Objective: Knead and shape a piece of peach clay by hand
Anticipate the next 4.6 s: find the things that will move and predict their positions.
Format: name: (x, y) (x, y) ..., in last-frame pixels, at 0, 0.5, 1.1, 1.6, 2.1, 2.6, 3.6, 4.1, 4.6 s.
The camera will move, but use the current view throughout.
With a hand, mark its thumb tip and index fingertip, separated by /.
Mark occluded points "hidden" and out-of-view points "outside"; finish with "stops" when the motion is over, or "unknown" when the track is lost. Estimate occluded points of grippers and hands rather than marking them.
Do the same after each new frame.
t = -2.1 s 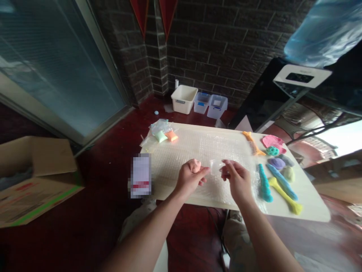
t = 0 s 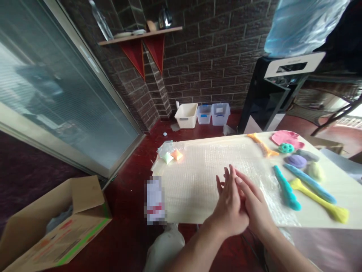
peach clay: hidden hidden hidden (213, 178) hidden hidden hidden hidden (216, 185)
left hand: (248, 207)/(236, 168) (216, 176)/(224, 179) (224, 169)/(224, 183) (210, 160)/(214, 172) (244, 189)/(243, 174) (210, 171)/(225, 176) (216, 172)/(234, 178) (229, 174)/(239, 185) (217, 167)/(216, 179)
right hand: (237, 177)/(232, 169) (232, 166)/(235, 187) (239, 180)/(232, 164) (251, 175)/(235, 177) (239, 170)/(226, 180) (219, 180)/(216, 184) (222, 184)/(215, 172) (235, 180)/(226, 163) (241, 170)/(233, 165)

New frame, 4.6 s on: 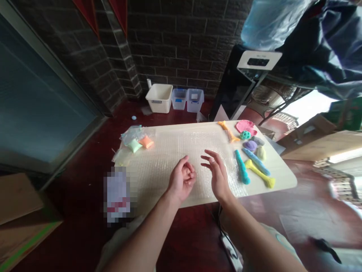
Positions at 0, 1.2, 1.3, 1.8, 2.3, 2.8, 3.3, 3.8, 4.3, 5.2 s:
peach clay: (187, 174) (190, 175) (190, 175) (190, 176) (200, 166) stops
left hand: (190, 156)/(188, 167) (187, 159)/(197, 166) (184, 156)/(193, 167) (183, 154)/(189, 156) (200, 162)/(199, 174) (202, 163)/(206, 170) (204, 167)/(202, 166) (204, 168)/(199, 173) (212, 173)/(205, 174) (197, 162)/(204, 169)
right hand: (211, 157)/(205, 152) (187, 175)/(182, 170) (194, 172)/(189, 158) (188, 181)/(187, 173) (200, 169)/(198, 161) (205, 165)/(199, 161) (204, 163)/(199, 165) (206, 161)/(203, 170) (205, 162)/(196, 160) (204, 159)/(196, 167)

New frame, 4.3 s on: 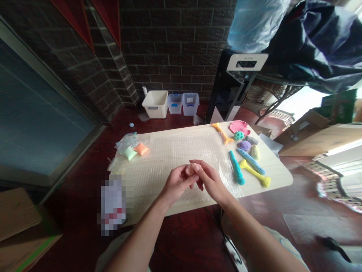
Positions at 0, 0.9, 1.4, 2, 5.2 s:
left hand: (202, 176)/(197, 177) (188, 166)/(197, 172) (198, 177)/(194, 184) (193, 169)/(200, 177) (180, 166)/(195, 171)
right hand: (196, 165)/(188, 164) (195, 162)/(188, 171) (191, 166)/(196, 179) (195, 162)/(194, 179) (179, 191)/(177, 164)

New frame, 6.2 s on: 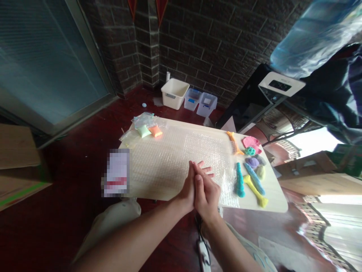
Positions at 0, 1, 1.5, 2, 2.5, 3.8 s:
peach clay: hidden hidden (191, 170) (208, 170) hidden hidden
right hand: (199, 176)/(193, 165) (178, 182)/(185, 157) (213, 165)/(200, 165) (214, 153)/(207, 167) (184, 178)/(179, 162) (195, 165)/(192, 171)

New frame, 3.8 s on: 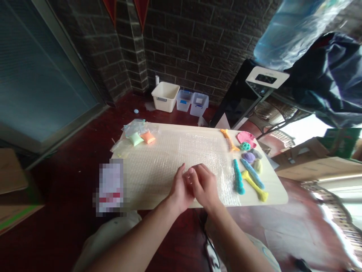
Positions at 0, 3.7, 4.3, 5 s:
left hand: (186, 164)/(196, 170) (188, 156)/(190, 177) (199, 169)/(202, 166) (182, 155)/(187, 169)
right hand: (190, 169)/(188, 175) (204, 165)/(195, 167) unknown

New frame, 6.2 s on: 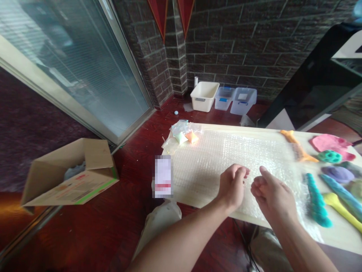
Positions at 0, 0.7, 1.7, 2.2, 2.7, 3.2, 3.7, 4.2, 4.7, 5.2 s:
peach clay: hidden hidden hidden hidden hidden (232, 176) (256, 190) (247, 186) (238, 181) hidden
right hand: (259, 167)/(265, 185) (238, 190)/(233, 171) (264, 171)/(246, 176) (259, 166)/(261, 186) (229, 191)/(226, 168) (259, 172)/(246, 173) (261, 169)/(252, 176) (229, 187)/(224, 172) (259, 174)/(245, 174) unknown

